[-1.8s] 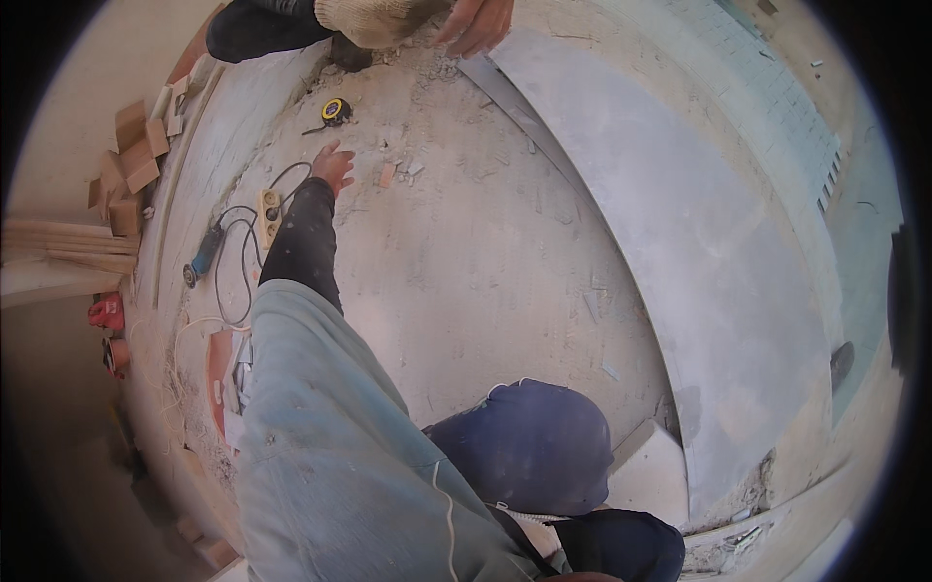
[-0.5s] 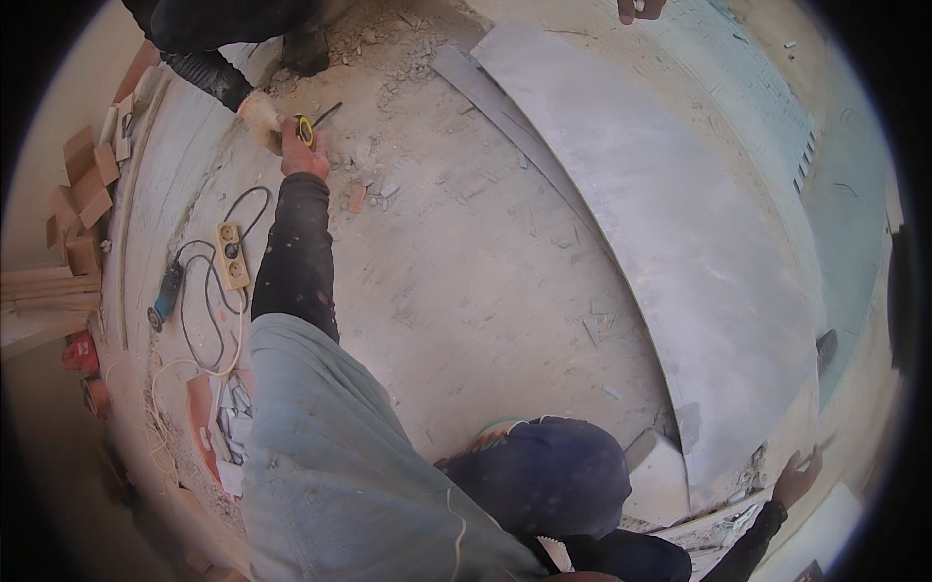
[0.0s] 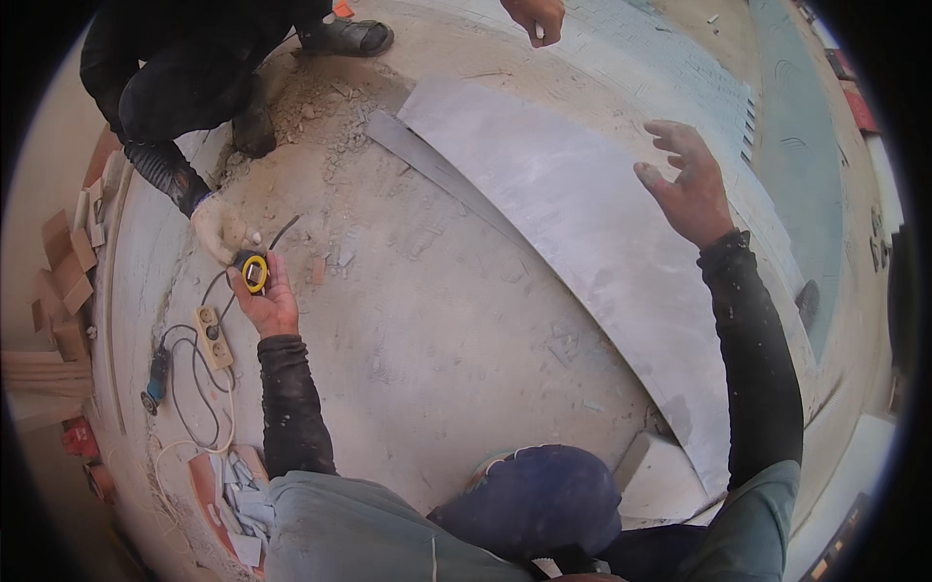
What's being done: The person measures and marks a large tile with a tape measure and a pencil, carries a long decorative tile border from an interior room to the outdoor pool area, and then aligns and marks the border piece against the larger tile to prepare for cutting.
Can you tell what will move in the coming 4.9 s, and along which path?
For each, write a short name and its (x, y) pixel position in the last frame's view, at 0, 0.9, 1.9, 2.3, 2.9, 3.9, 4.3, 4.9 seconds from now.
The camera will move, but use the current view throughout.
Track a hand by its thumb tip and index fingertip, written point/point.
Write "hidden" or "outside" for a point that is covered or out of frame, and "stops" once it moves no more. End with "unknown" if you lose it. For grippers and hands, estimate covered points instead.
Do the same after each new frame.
yellow and black tape measure: (253, 271) (453, 382) (709, 455) (701, 500) (685, 505) (680, 528) (664, 570) (684, 541)
red marking pencil with white cap: hidden (585, 78) (768, 412) (756, 465) (725, 504) (688, 528) (672, 573) (697, 542)
left hand: (232, 273)/(244, 260) (441, 396)/(458, 358) (718, 472)/(725, 394) (701, 508)/(708, 482) (706, 486)/(692, 489) (802, 375)/(784, 384) (783, 358)/(753, 351) (641, 388)/(642, 367)
right hand: (649, 169)/(653, 130) (599, 63)/(631, 78) (726, 449)/(741, 444) (723, 484)/(734, 482) (730, 498)/(726, 492) (678, 529)/(687, 505) (660, 570)/(668, 550) (688, 543)/(691, 533)

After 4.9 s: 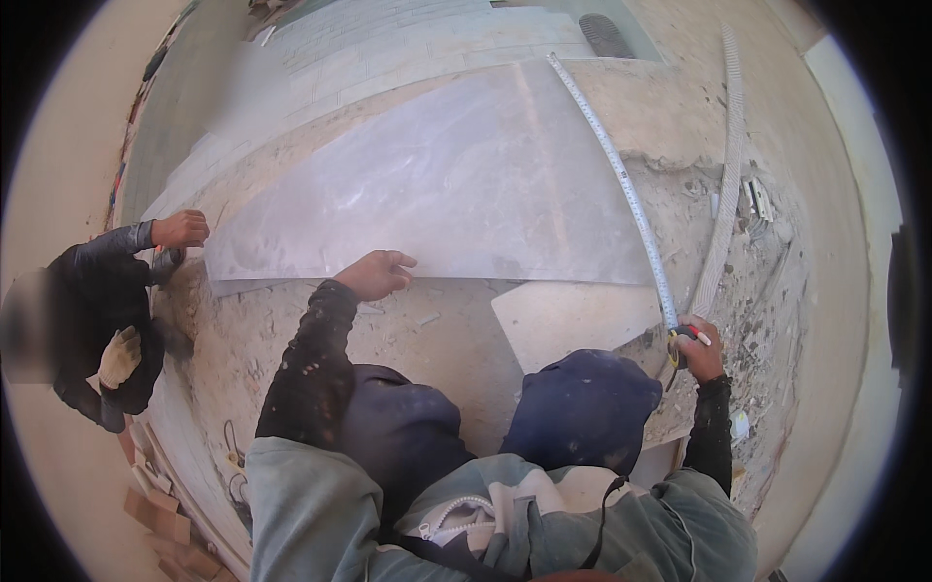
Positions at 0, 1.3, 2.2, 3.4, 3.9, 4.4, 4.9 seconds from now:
yellow and black tape measure: (680, 343) (667, 334) (676, 334) (680, 282) (669, 284) stops
red marking pencil with white cap: (693, 333) (679, 339) (689, 339) (684, 278) (662, 242) (656, 214) (653, 187)
large grey tile: (437, 189) (437, 189) (437, 189) (437, 189) (468, 195) (458, 184) (442, 178)
left hand: (406, 281)/(410, 264) (407, 284)/(406, 272) (410, 275)/(410, 261) (388, 290)/(402, 298) (392, 269)/(401, 278) (392, 258)/(402, 265) (398, 242)/(409, 255)
right hand: (679, 344)/(677, 330) (657, 344)/(676, 321) (667, 341)/(679, 316) (678, 276)/(693, 262) (655, 240)/(655, 233) (652, 214)/(649, 211) (653, 184)/(646, 182)

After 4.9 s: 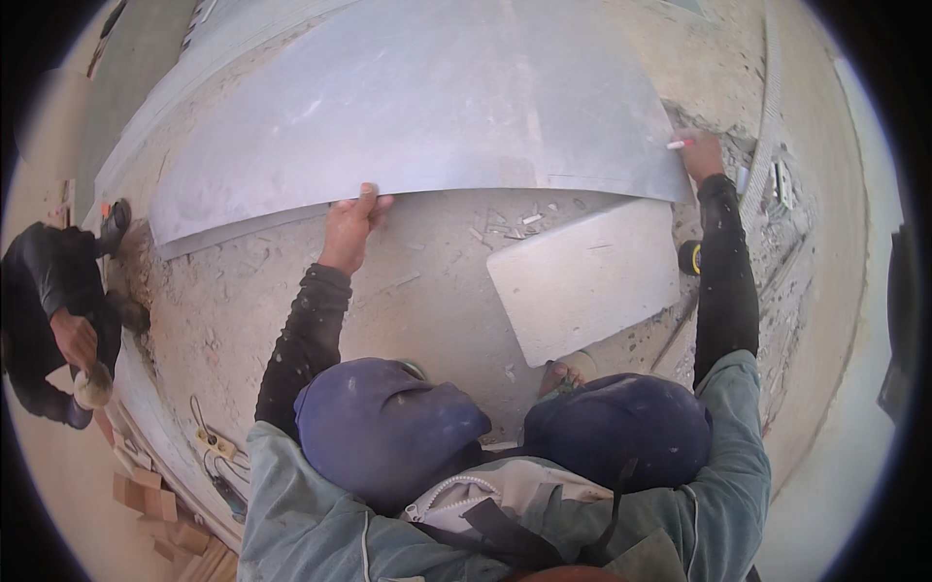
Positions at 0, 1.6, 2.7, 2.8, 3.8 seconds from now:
yellow and black tape measure: (690, 258) (690, 258) (690, 258) (690, 258) (713, 270)
red marking pencil with white cap: (680, 144) (710, 158) (741, 291) (741, 297) (734, 279)
large grey tile: (430, 102) (406, 81) (392, 87) stops
triangular grey tile offcut: hidden (210, 228) (202, 239) (204, 241) (221, 288)
left hand: (369, 183)/(383, 197) (270, 208)/(270, 211) (240, 244)/(210, 273) (239, 244)/(216, 270) (296, 380)/(277, 364)
right hand: (681, 140)/(673, 136) (699, 152)/(698, 151) (720, 282)/(728, 275) (722, 290)/(730, 282) (701, 283)/(724, 273)

